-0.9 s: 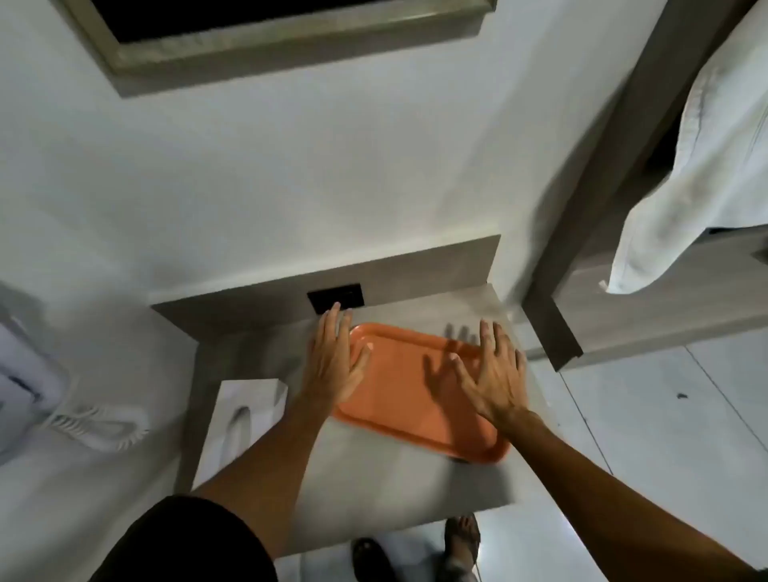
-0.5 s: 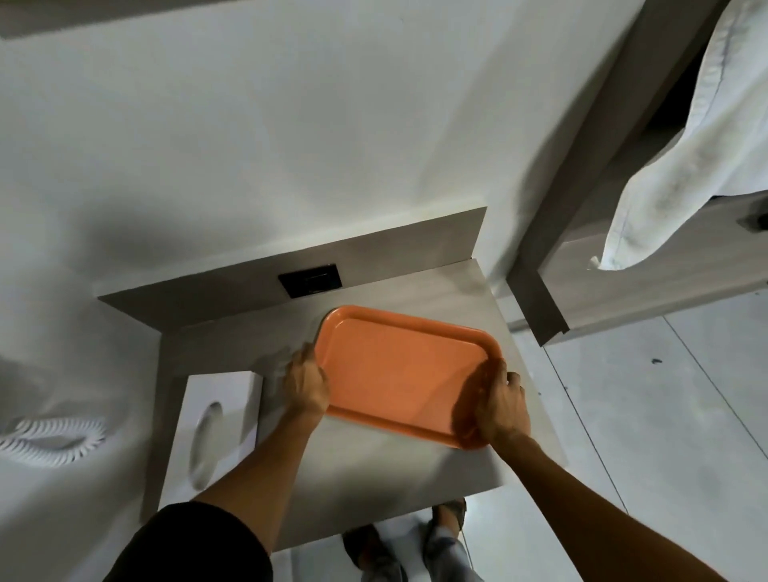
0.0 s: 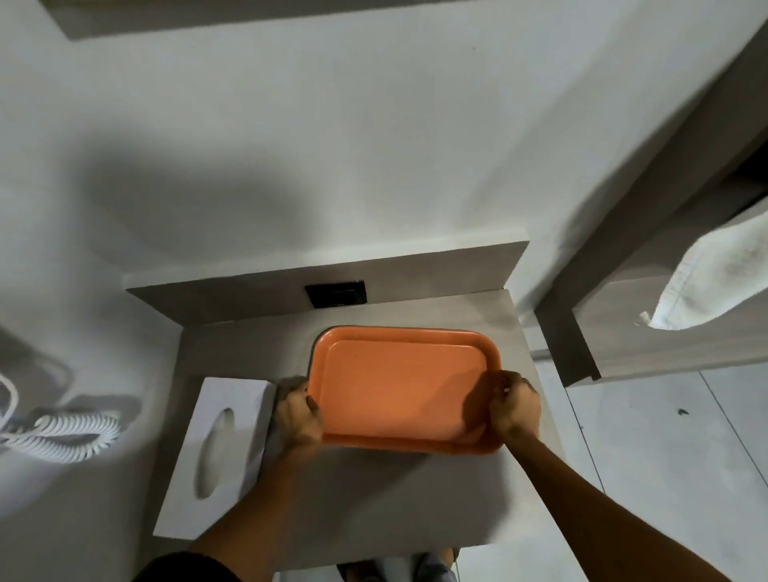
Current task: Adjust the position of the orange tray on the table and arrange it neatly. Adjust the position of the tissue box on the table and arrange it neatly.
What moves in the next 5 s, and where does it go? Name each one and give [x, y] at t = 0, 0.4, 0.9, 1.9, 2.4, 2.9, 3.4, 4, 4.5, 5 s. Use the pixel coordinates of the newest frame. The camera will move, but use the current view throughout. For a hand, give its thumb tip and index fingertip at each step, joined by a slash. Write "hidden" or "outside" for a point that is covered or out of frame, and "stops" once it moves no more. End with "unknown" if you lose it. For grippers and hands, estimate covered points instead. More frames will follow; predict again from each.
orange plastic tray: [404, 389] [391, 376] [392, 376] [387, 354] stops
white tissue box: [217, 455] [217, 455] [217, 455] [217, 455] [202, 450] [200, 436] [199, 377] [198, 366] [193, 368] [188, 368]
left hand: [312, 404]/[311, 397] [299, 404]/[294, 393] [378, 474]/[362, 427] [351, 447]/[333, 406] [251, 467]/[190, 440] [249, 462]/[182, 431] [243, 398]/[181, 375] [243, 384]/[180, 366] [239, 414]/[192, 394] [230, 423]/[197, 406]
right hand: [504, 385]/[501, 380] [484, 360]/[484, 354] [436, 479]/[437, 429] [397, 449]/[394, 402] [289, 489]/[286, 445] [277, 488]/[279, 441] [278, 489]/[278, 441] [281, 489]/[279, 440] [251, 392]/[244, 359] [234, 401]/[224, 358]

